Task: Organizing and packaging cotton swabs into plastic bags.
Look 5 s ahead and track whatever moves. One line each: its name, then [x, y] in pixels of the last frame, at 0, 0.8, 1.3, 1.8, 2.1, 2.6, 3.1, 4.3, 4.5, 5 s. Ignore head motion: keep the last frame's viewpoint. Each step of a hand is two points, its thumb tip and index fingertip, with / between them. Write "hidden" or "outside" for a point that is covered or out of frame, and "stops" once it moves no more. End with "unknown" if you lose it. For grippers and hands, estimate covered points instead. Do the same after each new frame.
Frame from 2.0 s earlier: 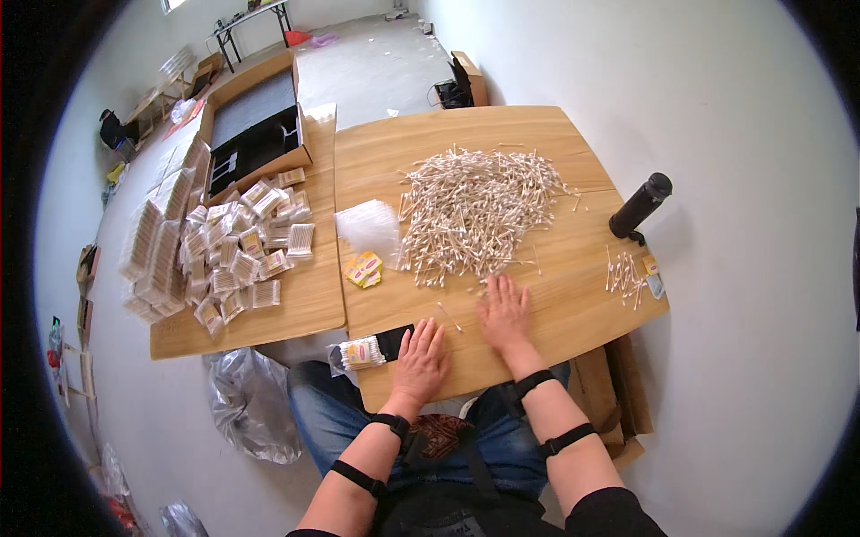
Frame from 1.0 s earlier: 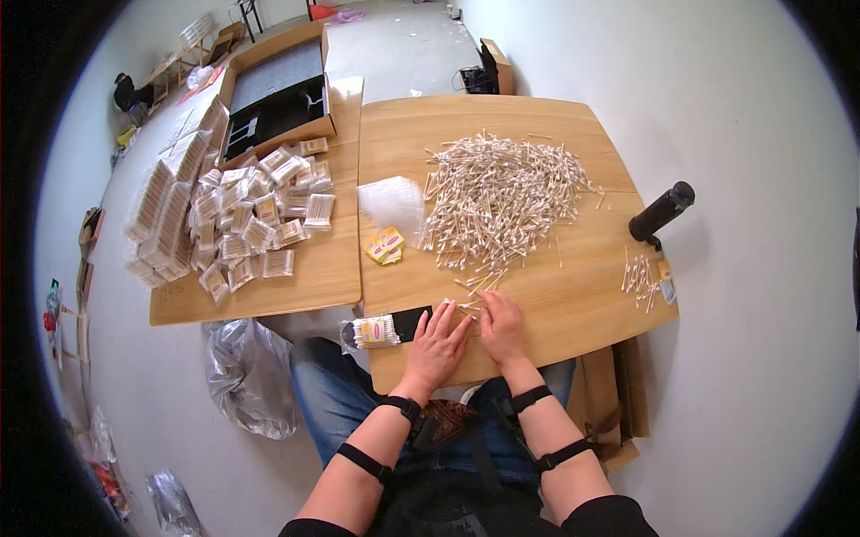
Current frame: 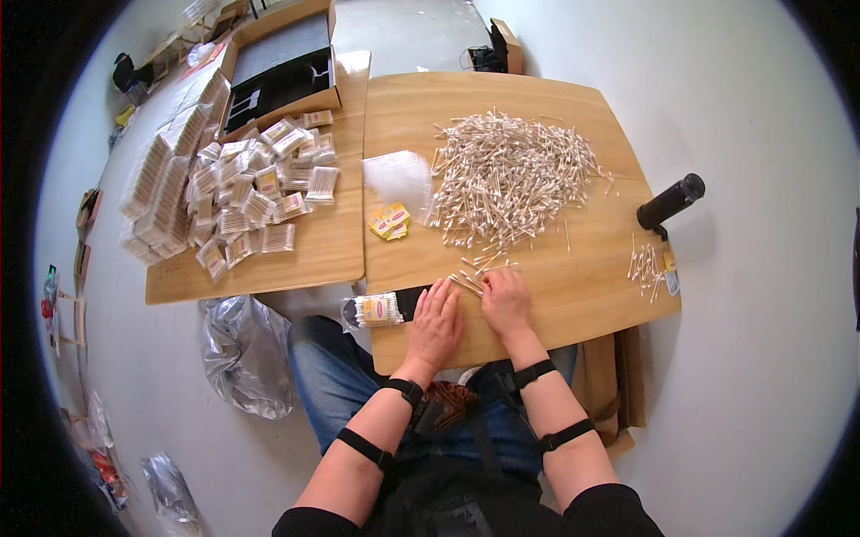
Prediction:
small bunch of cotton swabs: [469, 283] [468, 307] [462, 304] [462, 306] stops
right hand: [483, 285]/[487, 283] [495, 300]/[497, 289] [479, 308]/[478, 301] [481, 306]/[478, 303] [488, 292]/[487, 288] [508, 287]/[509, 282] [472, 299]/[473, 293] [475, 279]/[481, 274] [476, 281]/[481, 276] [488, 289]/[492, 281]

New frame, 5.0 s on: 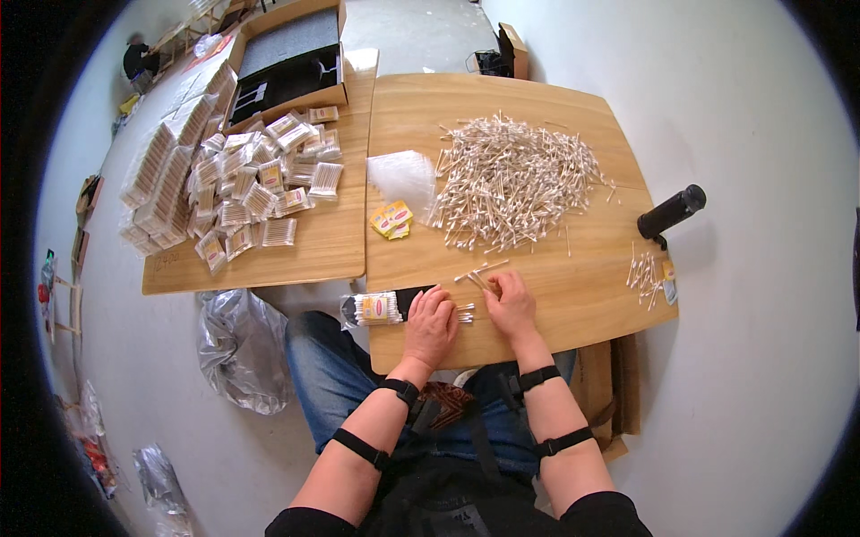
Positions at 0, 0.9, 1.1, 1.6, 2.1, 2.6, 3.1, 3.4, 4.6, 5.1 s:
left hand: [456, 312]/[452, 306] [453, 312]/[450, 300] [452, 312]/[448, 299] [457, 310]/[451, 287] [463, 314]/[457, 296] [462, 310]/[456, 293] [453, 310]/[449, 293] [454, 312]/[450, 294] [452, 308]/[441, 281] [450, 309]/[442, 282]
right hand: [488, 291]/[491, 283] [500, 277]/[496, 268] [489, 278]/[485, 271] [496, 287]/[498, 278] [535, 266]/[549, 247] [533, 250]/[538, 247] [538, 286]/[541, 281] [524, 295]/[526, 290] [475, 285]/[479, 282] [469, 277]/[465, 276]

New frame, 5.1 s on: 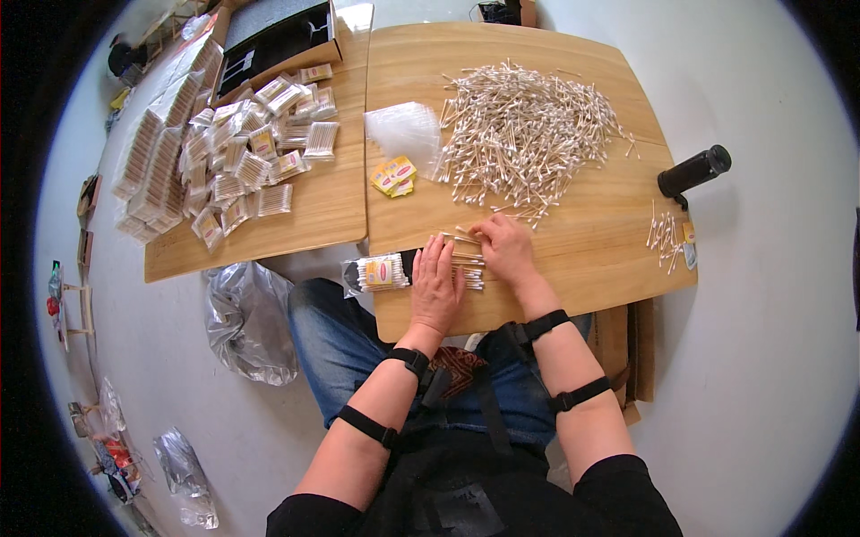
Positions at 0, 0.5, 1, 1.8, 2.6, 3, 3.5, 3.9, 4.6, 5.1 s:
left hand: [460, 269]/[450, 242] [463, 267]/[455, 242] [466, 268]/[455, 240] [472, 280]/[456, 245] [467, 296]/[454, 262] unknown
right hand: [480, 236]/[476, 234] [484, 280]/[499, 245] [468, 278]/[480, 239] [468, 278]/[465, 243] [463, 290]/[462, 258] [460, 292]/[461, 260] [463, 283]/[463, 252] [469, 283]/[467, 248] [494, 284]/[487, 282] [498, 283]/[488, 281]

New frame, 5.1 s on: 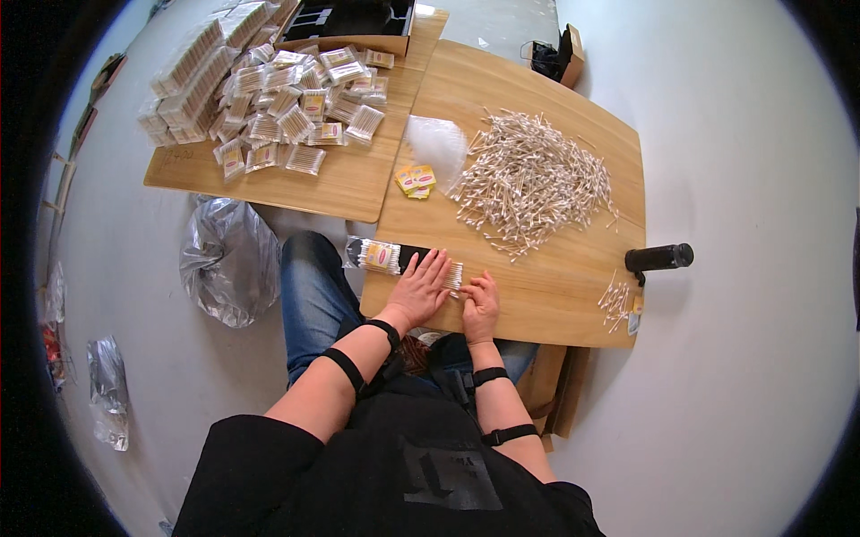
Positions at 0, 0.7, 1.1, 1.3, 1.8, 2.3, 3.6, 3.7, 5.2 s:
small bunch of cotton swabs: [453, 279] [454, 278] [453, 279] [454, 280] [453, 280] [454, 279] [453, 285] [453, 285] [422, 268]
right hand: [468, 297]/[461, 292] [468, 296]/[461, 285] [468, 293]/[463, 283] [468, 292]/[463, 282] [465, 289]/[462, 278] [465, 287]/[463, 278] [483, 268]/[478, 260] [484, 268]/[480, 259] [433, 285]/[441, 256]

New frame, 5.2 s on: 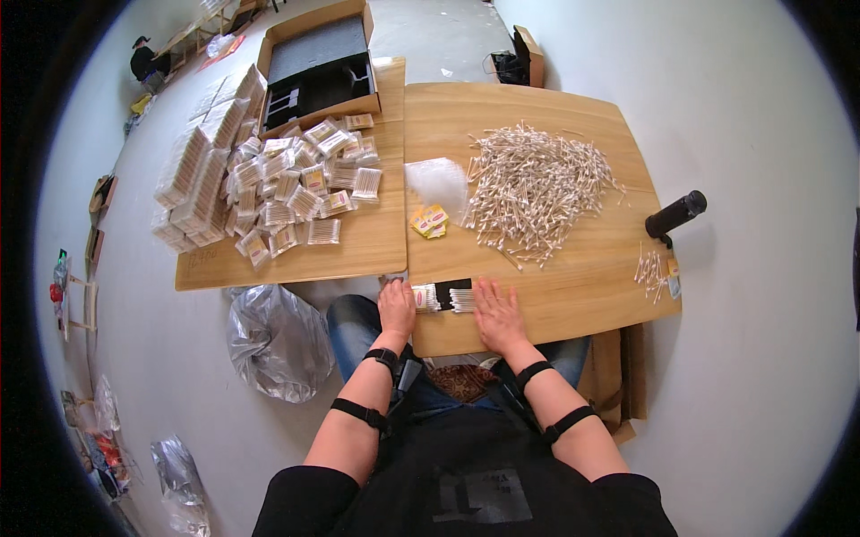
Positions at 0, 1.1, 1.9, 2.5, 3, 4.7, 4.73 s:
small bunch of cotton swabs: [462, 299] [441, 296] hidden hidden hidden hidden hidden
left hand: [409, 286]/[402, 281] [411, 301]/[412, 275] [399, 301]/[399, 276] [416, 309]/[415, 294] [476, 300]/[478, 291] [474, 314]/[481, 305] [476, 316]/[483, 307]
right hand: [477, 311]/[477, 283] [443, 318]/[457, 281] [405, 329]/[414, 288] [413, 322]/[408, 301] [446, 289]/[440, 271] [483, 329]/[478, 325] [484, 329]/[479, 326]

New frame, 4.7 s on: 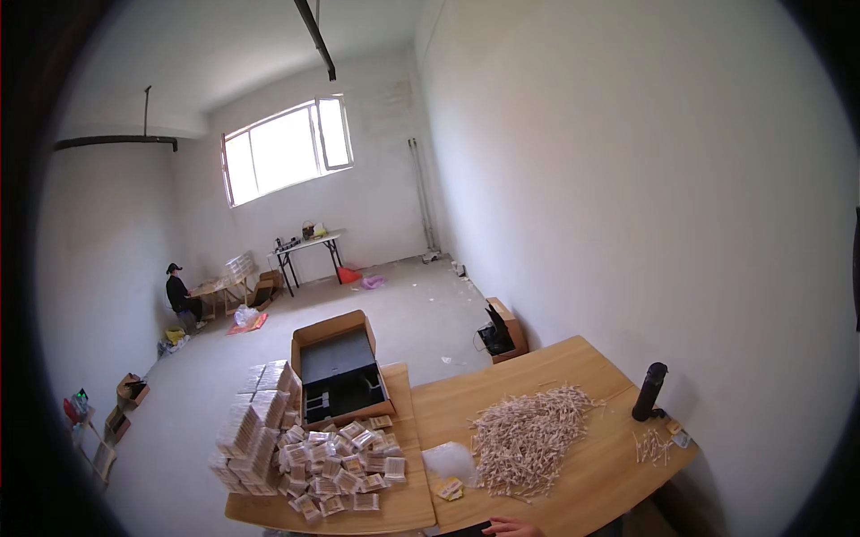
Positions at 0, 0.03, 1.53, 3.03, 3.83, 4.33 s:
left hand: outside/[498, 535] outside/[499, 536] outside outside outside outside
right hand: outside outside outside/[506, 535] outside outside outside/[511, 535]

